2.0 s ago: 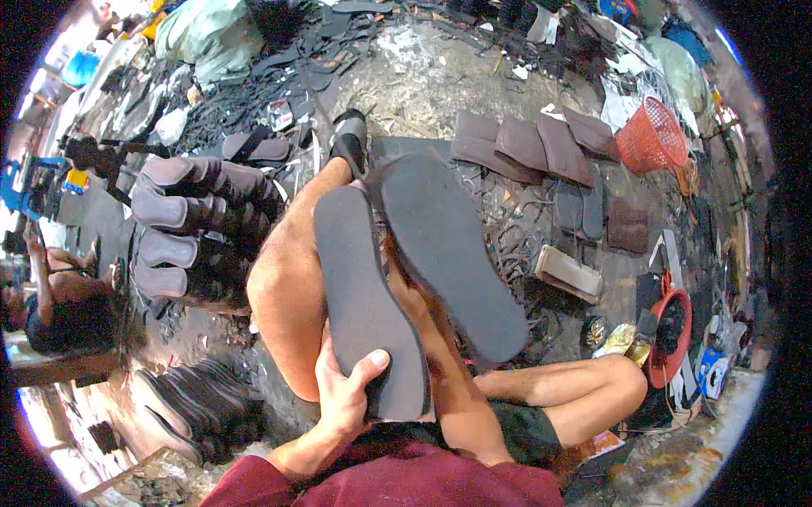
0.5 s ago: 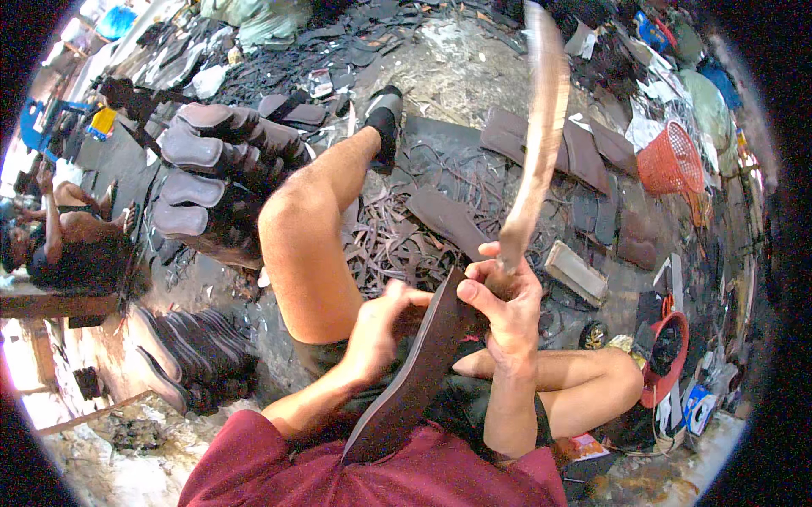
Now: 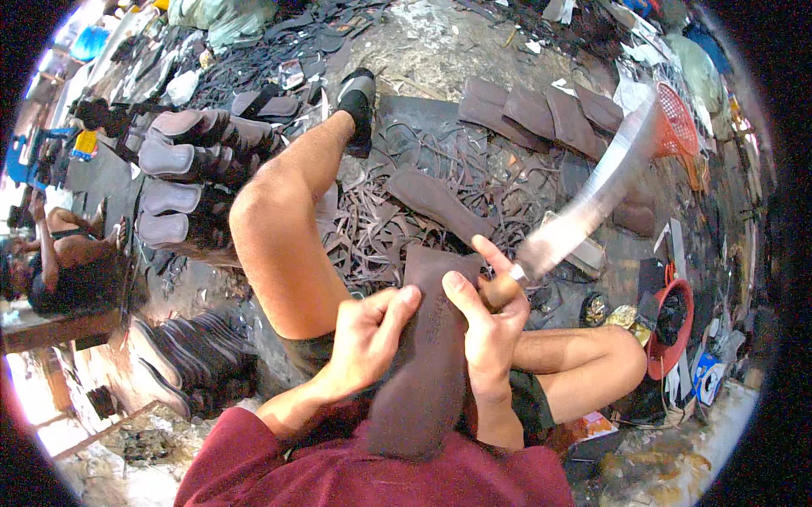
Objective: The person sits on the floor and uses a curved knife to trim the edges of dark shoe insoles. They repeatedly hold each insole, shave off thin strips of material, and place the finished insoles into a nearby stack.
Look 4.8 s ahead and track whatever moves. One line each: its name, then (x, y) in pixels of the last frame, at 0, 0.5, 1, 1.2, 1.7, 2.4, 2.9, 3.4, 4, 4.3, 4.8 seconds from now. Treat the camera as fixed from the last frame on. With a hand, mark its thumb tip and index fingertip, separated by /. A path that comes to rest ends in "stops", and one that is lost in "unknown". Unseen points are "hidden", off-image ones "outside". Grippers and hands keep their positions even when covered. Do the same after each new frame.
long curved knife: (568, 228) (603, 289) (563, 239) (561, 251) (498, 204) (371, 303) (473, 199) (457, 292) (348, 250) (423, 296) (450, 241)
dark brown-backed insole: (425, 355) (434, 366) (396, 367) (399, 362) (309, 329) (294, 337) (309, 317) (336, 171) (328, 222) (315, 227) (329, 298)
left hand: (409, 297)/(408, 320) (399, 388)/(401, 385) (400, 279)/(393, 275) (389, 269)/(402, 271) (275, 261)/(309, 237) (298, 280)/(320, 261) (290, 239)/(306, 238) (370, 183)/(381, 171) (362, 288)/(355, 253) (336, 271)/(353, 270) (271, 250)/(273, 231)
right hand: (442, 281)/(467, 245) (464, 296)/(490, 273) (424, 287)/(449, 258) (430, 287)/(454, 261) (480, 307)/(485, 270) (432, 339)/(420, 310) (511, 263)/(495, 247) (486, 345)/(490, 319) (435, 309)/(425, 283) (468, 340)/(461, 317) (412, 375)/(431, 304)

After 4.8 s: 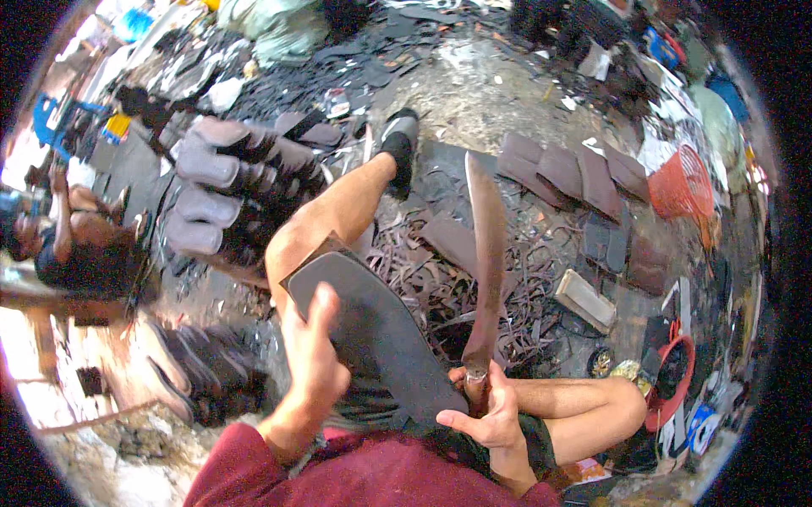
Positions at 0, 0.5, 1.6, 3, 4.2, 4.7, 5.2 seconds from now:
long curved knife: (487, 298) (420, 379) (469, 217) (591, 223) hidden (518, 263) (443, 399)
dark brown-backed insole: (374, 340) (365, 388) (348, 340) (446, 298) (187, 235) stops
dark brown-backed insole: (457, 247) (457, 247) (457, 247) hidden (464, 247) (432, 320) (361, 375)
left hand: (327, 289)/(326, 269) (325, 293)/(346, 290) (356, 342)/(379, 280) (395, 290)/(375, 249) (292, 285)/(277, 273) (402, 261)/(403, 229) (339, 306)/(358, 297)
right hand: (439, 415)/(463, 353) (460, 409)/(458, 388) (521, 323)/(508, 288) (521, 257)/(525, 243) (482, 281)/(512, 261) (496, 335)/(497, 315) (483, 422)/(480, 403)

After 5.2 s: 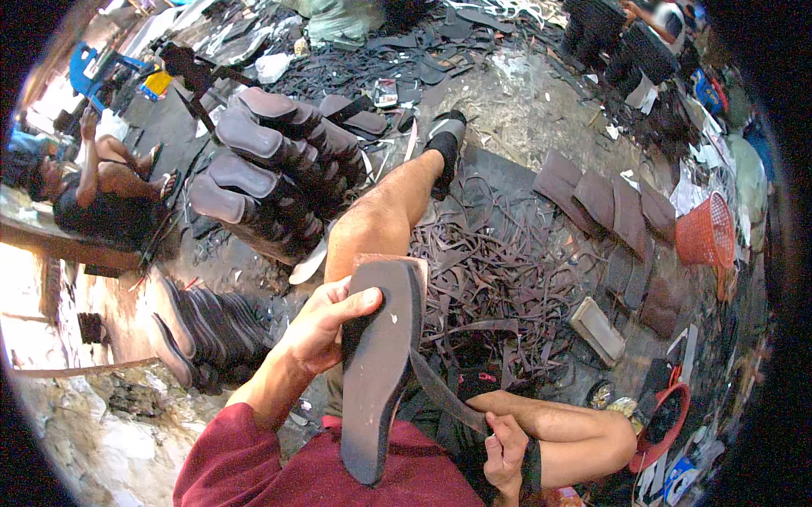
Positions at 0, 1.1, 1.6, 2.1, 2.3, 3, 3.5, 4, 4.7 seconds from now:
long curved knife: (450, 403) (456, 296) (514, 321) (459, 297) (438, 252) (429, 359) (435, 344) (526, 288) (485, 351)
dark brown-backed insole: (379, 368) (410, 377) (466, 254) (434, 277) (432, 281) (388, 376) (429, 397) (434, 369) (462, 261)
left hand: (374, 295)/(392, 288) (401, 328)/(421, 306) (490, 284)/(479, 255) (446, 349)/(431, 304) (436, 362)/(426, 312) (384, 302)/(406, 298) (444, 374)/(455, 354) (408, 345)/(450, 328) (474, 314)/(465, 272)
right hand: (485, 433)/(486, 413) (499, 311)/(478, 286) (523, 401)/(545, 365) (495, 361)/(535, 317) (480, 324)/(514, 278) (454, 399)/(483, 360) (511, 388)/(526, 327) (571, 383)/(554, 346) (503, 410)/(530, 379)

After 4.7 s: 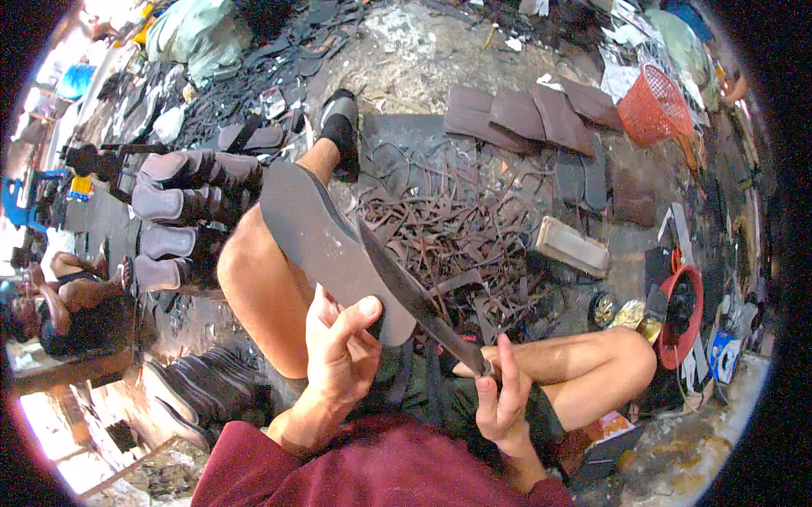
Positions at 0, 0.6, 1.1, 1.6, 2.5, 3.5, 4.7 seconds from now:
long curved knife: (431, 323) (420, 369) (327, 210) (499, 123) (515, 174) (566, 154) (449, 345)
dark brown-backed insole: (335, 251) (281, 269) (299, 265) (371, 255) (149, 251) (153, 245) (153, 245)
dark brown-backed insole: (556, 122) (556, 122) (556, 122) (556, 122) (556, 122) (546, 115) (282, 276)
dark brown-backed insole: (571, 119) (571, 119) (571, 119) (571, 119) (571, 119) (569, 113) (371, 214)
left hand: (372, 299)/(361, 255) (310, 303)/(328, 295) (336, 308)/(341, 283) (351, 310)/(403, 295) (175, 241)/(181, 242) (252, 281)/(209, 265) (329, 273)/(315, 252)
right hand: (475, 377)/(494, 335) (491, 408)/(482, 390) (379, 277)/(373, 245) (410, 214)/(437, 167) (485, 216)/(491, 196) (561, 139)/(572, 148) (493, 400)/(489, 380)

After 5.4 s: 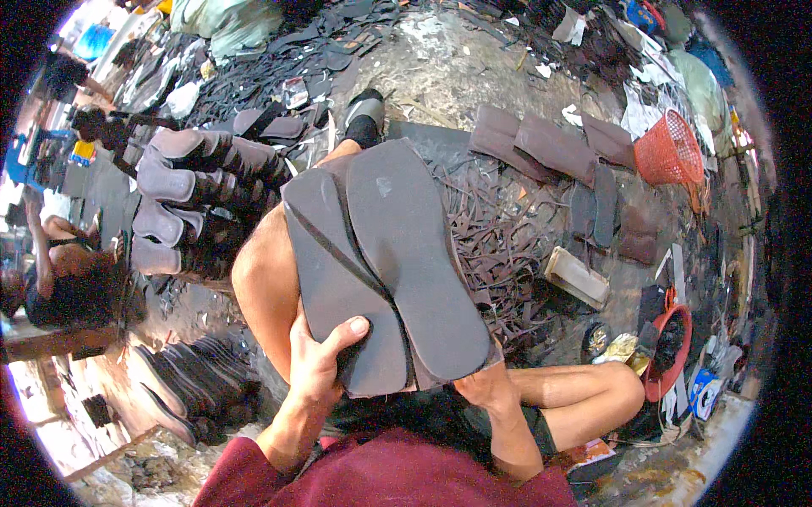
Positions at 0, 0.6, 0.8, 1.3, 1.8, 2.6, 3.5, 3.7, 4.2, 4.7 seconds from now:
long curved knife: (374, 285) (391, 148) (437, 214) (445, 265) (413, 372) (311, 352) (455, 347) (402, 303) (327, 148) (405, 371)
dark brown-backed insole: (343, 285) (374, 298) (364, 315) (361, 405) (291, 411) (311, 403) (380, 267) (383, 275) (368, 285) (306, 399)
dark brown-backed insole: (416, 260) (454, 194) (424, 184) stops
left hand: (366, 320)/(339, 287) (367, 334)/(356, 297) (363, 335)/(351, 288) (307, 300)/(327, 283) (302, 328)/(330, 307) (379, 380)/(389, 343) (398, 308)/(398, 273) (394, 338)/(392, 295) (396, 373)/(380, 312) (302, 340)/(329, 326)
right hand: (440, 361)/(443, 342) (399, 199)/(407, 165) (402, 352)/(435, 257) (413, 406)/(443, 332) (460, 400)/(454, 378) (413, 335)/(367, 317) (506, 402)/(502, 381) (470, 367)/(466, 340) (414, 230)/(405, 199) (445, 393)/(440, 372)

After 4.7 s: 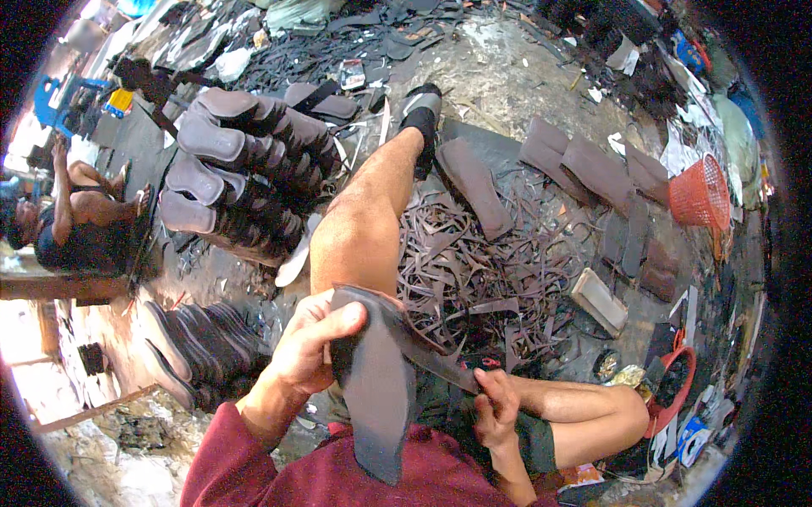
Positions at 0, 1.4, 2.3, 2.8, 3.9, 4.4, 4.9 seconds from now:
long curved knife: (438, 365) (513, 320) (624, 266) (645, 247) hidden (571, 187) (524, 300)
dark brown-backed insole: (376, 380) (464, 269) (488, 344) (493, 303) (177, 216) stops
dark brown-backed insole: (475, 188) (475, 188) (475, 188) (475, 188) (460, 179) (513, 190) (369, 379)
left hand: (363, 319)/(383, 309) (494, 293)/(467, 239) (467, 319)/(467, 272) (453, 319)/(459, 293) (228, 246)/(207, 234) (413, 256)/(365, 201) (351, 280)/(371, 268)
right hand: (472, 392)/(474, 370) (549, 398)/(566, 357) (542, 308)/(552, 277) (589, 237)/(594, 238) (489, 219)/(512, 202) (528, 263)/(548, 247) (517, 376)/(525, 345)

